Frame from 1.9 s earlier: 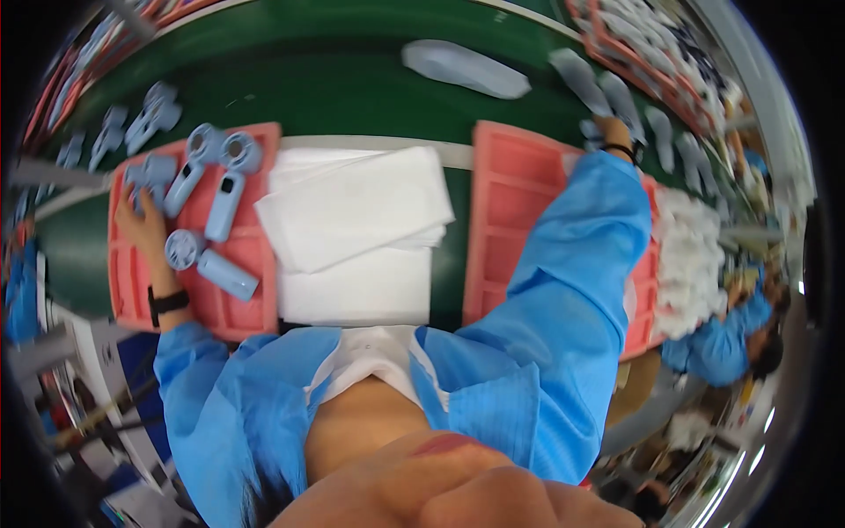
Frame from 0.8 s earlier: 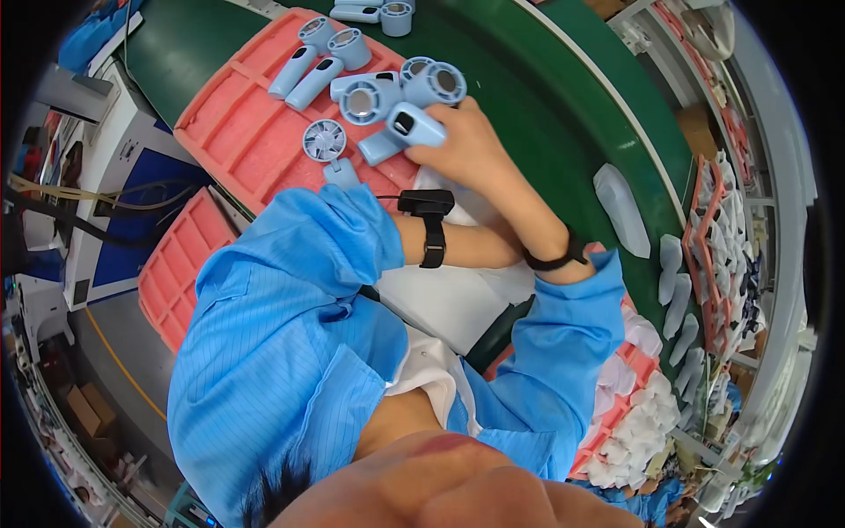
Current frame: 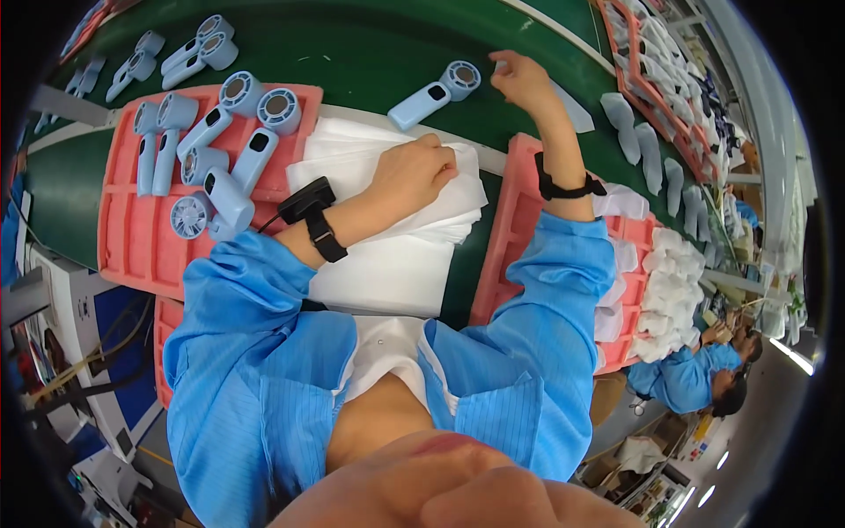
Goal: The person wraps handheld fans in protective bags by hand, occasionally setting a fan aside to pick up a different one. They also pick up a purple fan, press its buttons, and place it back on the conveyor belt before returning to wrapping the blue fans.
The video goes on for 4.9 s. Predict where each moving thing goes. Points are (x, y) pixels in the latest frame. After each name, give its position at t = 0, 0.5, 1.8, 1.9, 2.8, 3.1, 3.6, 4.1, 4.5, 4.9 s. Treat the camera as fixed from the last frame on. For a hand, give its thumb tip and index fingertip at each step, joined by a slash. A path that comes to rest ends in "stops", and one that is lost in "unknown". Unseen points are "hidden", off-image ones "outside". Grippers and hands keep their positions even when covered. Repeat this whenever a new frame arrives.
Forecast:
light blue handheld fan: (436, 95) (508, 75) (462, 78) (446, 93) (440, 83) (496, 58) (510, 68) stops
light blue handheld fan: (261, 143) (261, 143) (261, 143) (261, 143) (261, 143) (261, 143) (267, 145) (580, 115) (523, 116) (546, 128)
translucent white protective bag: (389, 198) (419, 182) (455, 75) (443, 89) (435, 78) (496, 58) (510, 66) stops
translucent white protective bag: hidden hidden hidden hidden (381, 198) (381, 198) (379, 221) (408, 179) (431, 116) (433, 117)
left hand: (449, 172)/(446, 170) (456, 151)/(450, 148) (435, 126)/(460, 71) (435, 118)/(457, 61) (377, 63)/(354, 42) (437, 154)/(429, 135) (419, 153)/(418, 138) (436, 131)/(435, 131) (429, 85)/(435, 83) (428, 81)/(437, 79)
right hand: (480, 86)/(477, 60) (529, 88)/(532, 51) (438, 92)/(482, 49) (427, 103)/(471, 57) (440, 116)/(446, 81) (480, 87)/(495, 75) (271, 143)/(257, 97) (594, 126)/(634, 87) (560, 137)/(606, 93) (572, 155)/(640, 119)

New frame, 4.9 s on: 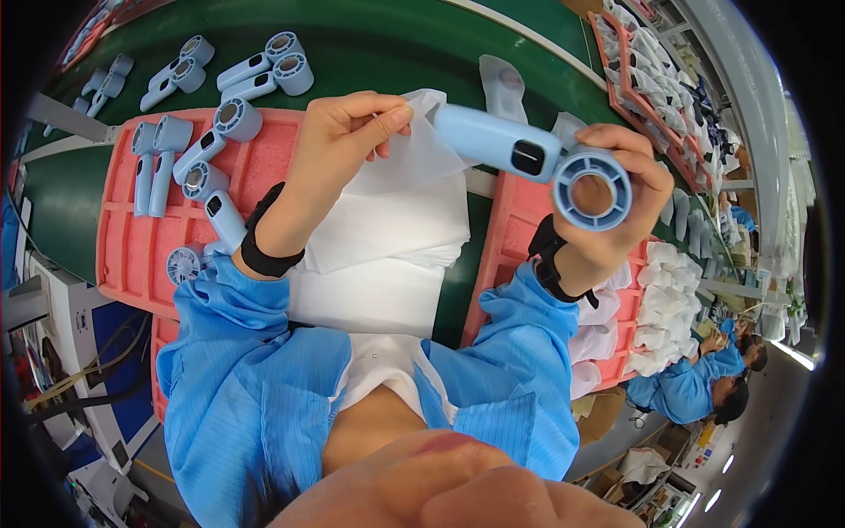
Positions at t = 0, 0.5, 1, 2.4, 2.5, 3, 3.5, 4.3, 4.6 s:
light blue handheld fan: (528, 158) (452, 128) (400, 128) (426, 106) (435, 102) (438, 84) (404, 108) (520, 106) (520, 106)
light blue handheld fan: (268, 81) (268, 81) (268, 81) (268, 81) (268, 81) (268, 81) (268, 81) (360, 71) (559, 116)
translucent white protective bag: (409, 156) (369, 58) (321, 49) (395, 102) (406, 96) (442, 76) (392, 103) (520, 106) (520, 106)
translucent white protective bag: hidden hidden hidden hidden hidden hidden (376, 218) (386, 229) (395, 191)
left hand: (405, 116)/(415, 112) (385, 100)/(401, 101) (373, 88)/(365, 57) (405, 151)/(433, 131) (408, 152)/(432, 119) (403, 120)/(377, 56) (365, 90)/(347, 84) (435, 187)/(426, 179) (428, 155)/(423, 150)
right hand: (550, 191)/(623, 150) (467, 159)/(495, 104) (403, 148)/(414, 93) (413, 123)/(441, 72) (413, 123)/(452, 70) (426, 151)/(435, 102) (424, 147)/(433, 118) (386, 79)/(415, 39) (589, 146)/(615, 100)

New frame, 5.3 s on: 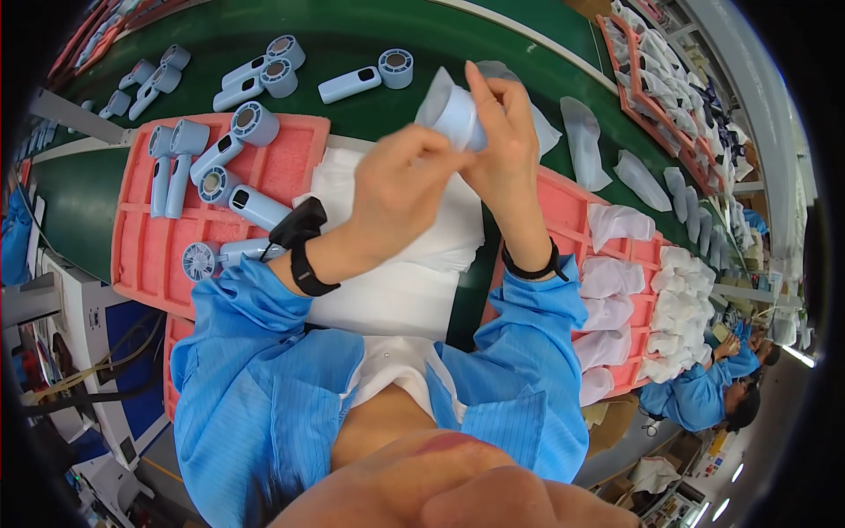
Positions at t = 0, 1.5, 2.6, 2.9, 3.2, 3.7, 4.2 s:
light blue handheld fan: (457, 119) (487, 91) (510, 114) stops
light blue handheld fan: (367, 78) (367, 78) (462, 84) (579, 155) (493, 135) (440, 124) (444, 105)
translucent white protective bag: (444, 106) (485, 88) (510, 114) stops
translucent white protective bag: hidden (411, 229) (422, 215) (419, 193) (426, 118) (425, 96) (442, 102)
left hand: (441, 164)/(460, 142) (461, 199)/(451, 180) (455, 184)/(449, 185) (443, 147)/(441, 147) (398, 103)/(405, 98) (406, 121)/(407, 102) (432, 137)/(440, 93)
right hand: (440, 146)/(461, 75) (479, 120)/(500, 102) (473, 107)/(496, 69) (607, 199)/(619, 134) (493, 196)/(498, 107) (437, 162)/(441, 92) (435, 143)/(466, 88)

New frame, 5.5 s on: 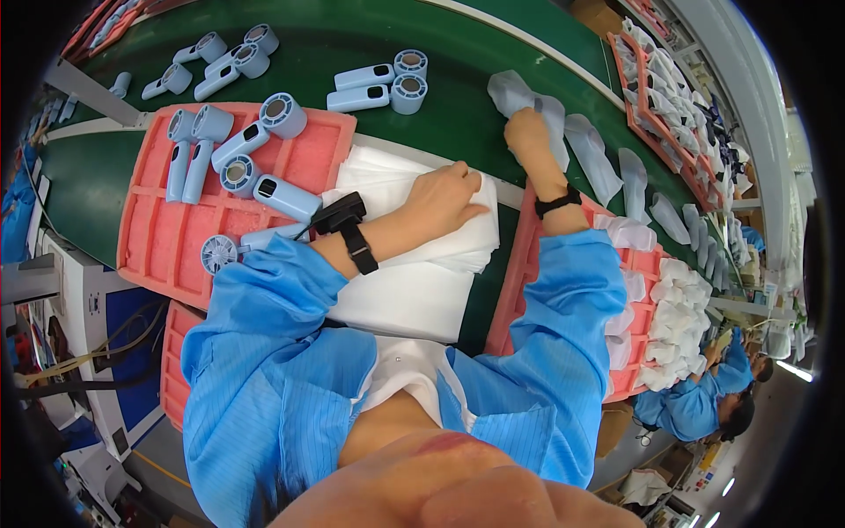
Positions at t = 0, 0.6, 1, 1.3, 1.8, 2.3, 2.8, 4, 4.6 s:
light blue handheld fan: (515, 100) (543, 109) stops
light blue handheld fan: (378, 95) (428, 88) (593, 152) (598, 134) (539, 114) (524, 114) (508, 100) (486, 118) (568, 137)
translucent white protective bag: (512, 98) (543, 109) stops
translucent white protective bag: (429, 231) (433, 231) (457, 207) (491, 152) (494, 110) (491, 110) (499, 98) (484, 115) (568, 137)
left hand: (476, 204)/(471, 186) (472, 199)/(466, 195) (483, 186)/(477, 186) (474, 138)/(472, 139) (476, 154)/(491, 119) (470, 167)/(498, 101) (474, 148)/(447, 77) (429, 101)/(414, 91) (481, 205)/(471, 192)
right hand: (498, 124)/(513, 117) (442, 96)/(461, 68) (601, 170)/(624, 128) (529, 171)/(554, 106) (475, 139)/(498, 79) (467, 145)/(502, 100) (476, 152)/(487, 118) (500, 151)/(498, 136) (487, 86)/(509, 61)

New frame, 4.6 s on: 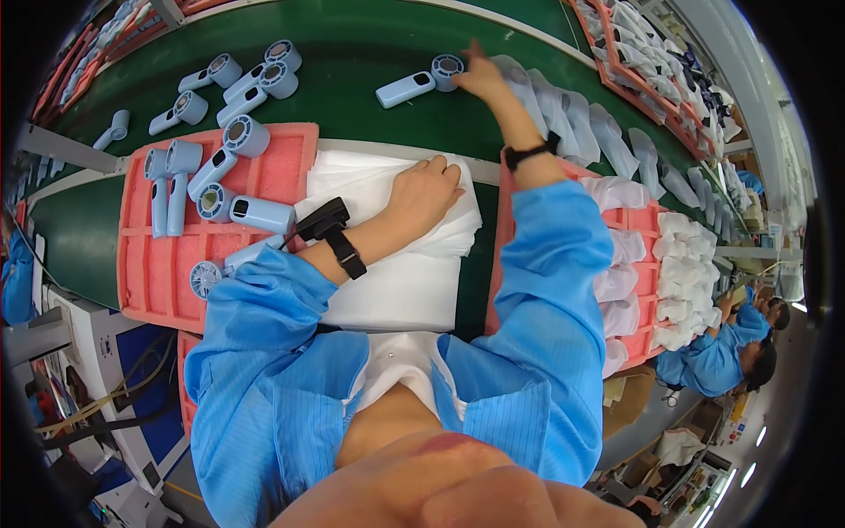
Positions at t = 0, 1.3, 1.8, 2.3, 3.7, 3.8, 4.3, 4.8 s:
light blue handheld fan: (421, 82) (431, 114) (387, 111) (396, 109) (470, 87) stops
light blue handheld fan: (259, 92) (259, 92) (259, 92) (259, 92) (298, 103) (302, 103) (521, 104) (426, 113)
translucent white protective bag: (420, 218) (406, 100) (384, 97) (402, 100) (467, 86) stops
translucent white protective bag: hidden hidden hidden (372, 221) (362, 211) (362, 215) (400, 176) (395, 99)
left hand: (459, 194)/(446, 183) (417, 139)/(421, 131) (403, 120)/(382, 80) (397, 151)/(372, 96) (430, 195)/(422, 184) (430, 198)/(424, 191) (424, 135)/(415, 140) (380, 89)/(380, 80)
right hand: (448, 74)/(466, 46) (418, 141)/(416, 76) (398, 158)/(411, 89) (395, 181)/(388, 121) (318, 109)/(326, 78) (319, 111)/(328, 80) (561, 121)/(575, 73) (424, 145)/(413, 79)

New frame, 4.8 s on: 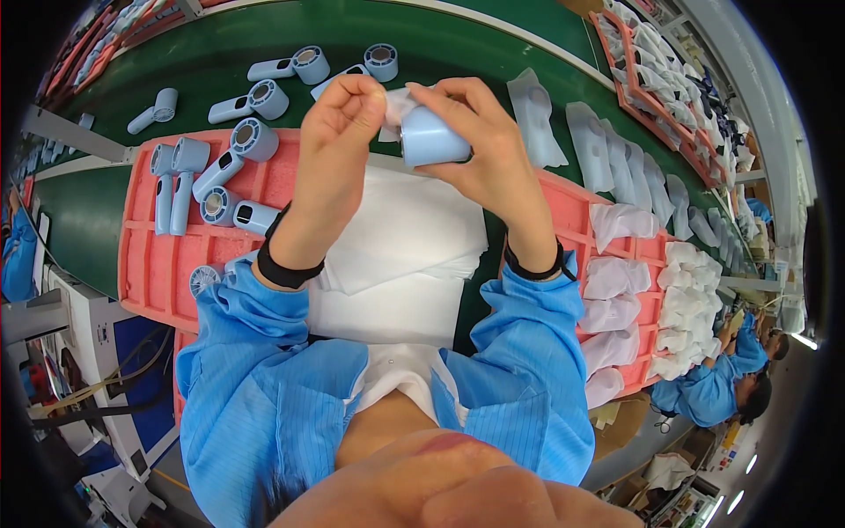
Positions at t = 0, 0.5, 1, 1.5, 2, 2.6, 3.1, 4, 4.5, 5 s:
light blue handheld fan: (430, 133) (425, 106) (390, 87) (417, 102) (467, 94) (514, 106) stops
light blue handheld fan: (357, 73) (357, 73) (357, 73) (357, 73) (357, 73) (416, 83) (528, 145) (430, 103) (384, 97) (373, 106)
translucent white protective bag: (399, 114) (425, 101) (416, 82) (421, 102) (468, 94) (514, 106) stops
translucent white protective bag: hidden hidden hidden (386, 238) (386, 238) (391, 243) (435, 194) (433, 98) (405, 90) (377, 98)
left hand: (382, 101)/(384, 90) (422, 149)/(427, 105) (383, 118)/(358, 65) (320, 75)/(303, 72) (447, 226)/(434, 208) (436, 211)/(430, 204) (447, 156)/(440, 158) (415, 163)/(426, 108) (376, 128)/(344, 63) (359, 101)/(338, 95)
right hand: (428, 164)/(420, 92) (417, 127)/(445, 77) (408, 157)/(409, 111) (430, 148)/(431, 119) (468, 98)/(490, 74) (447, 90)/(470, 50) (535, 163)/(557, 95) (421, 128)/(457, 74) (403, 177)/(410, 120) (413, 154)/(425, 110)

